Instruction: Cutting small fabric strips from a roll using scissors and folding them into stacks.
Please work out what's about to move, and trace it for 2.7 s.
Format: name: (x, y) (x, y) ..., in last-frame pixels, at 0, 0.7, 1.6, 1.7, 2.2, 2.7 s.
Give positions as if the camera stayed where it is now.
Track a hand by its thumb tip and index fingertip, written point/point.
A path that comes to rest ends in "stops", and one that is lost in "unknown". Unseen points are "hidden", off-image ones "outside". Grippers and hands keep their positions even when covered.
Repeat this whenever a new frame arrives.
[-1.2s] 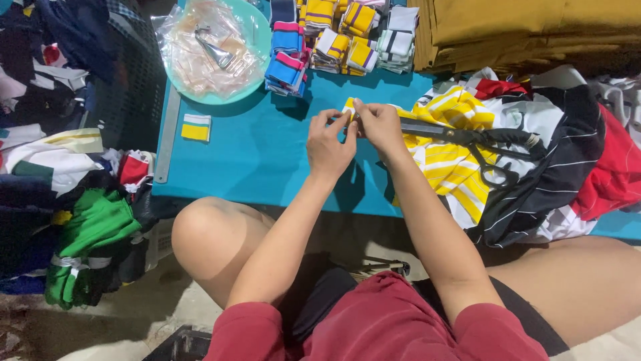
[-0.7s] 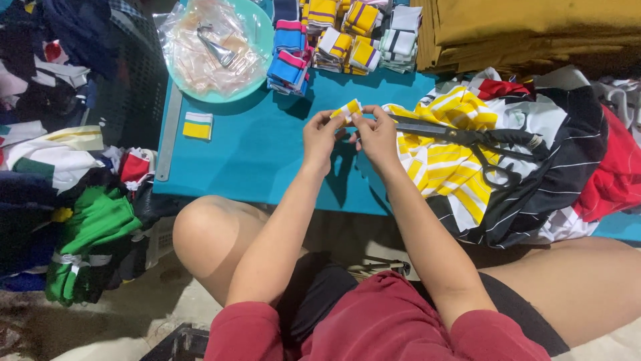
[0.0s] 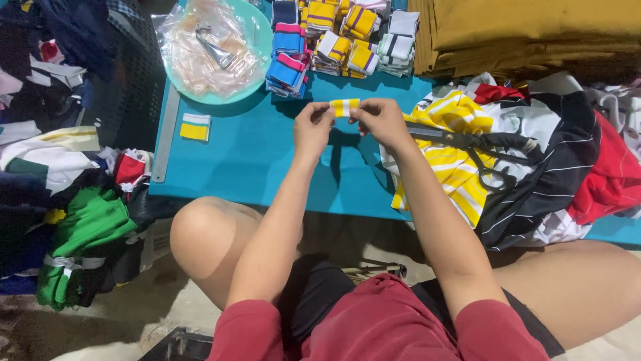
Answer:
small yellow and white fabric strip: (345, 107) (325, 77) (348, 64) stops
left hand: (331, 110)/(330, 106) (332, 135)/(326, 119) (392, 146)/(396, 135) (416, 155)/(423, 150) (308, 18)/(307, 26) (467, 172)/(479, 155)
right hand: (350, 109)/(350, 114) (334, 76)/(334, 76) (453, 169)/(449, 155) (467, 174)/(464, 158) (491, 203)/(476, 185) (504, 159)/(525, 132)

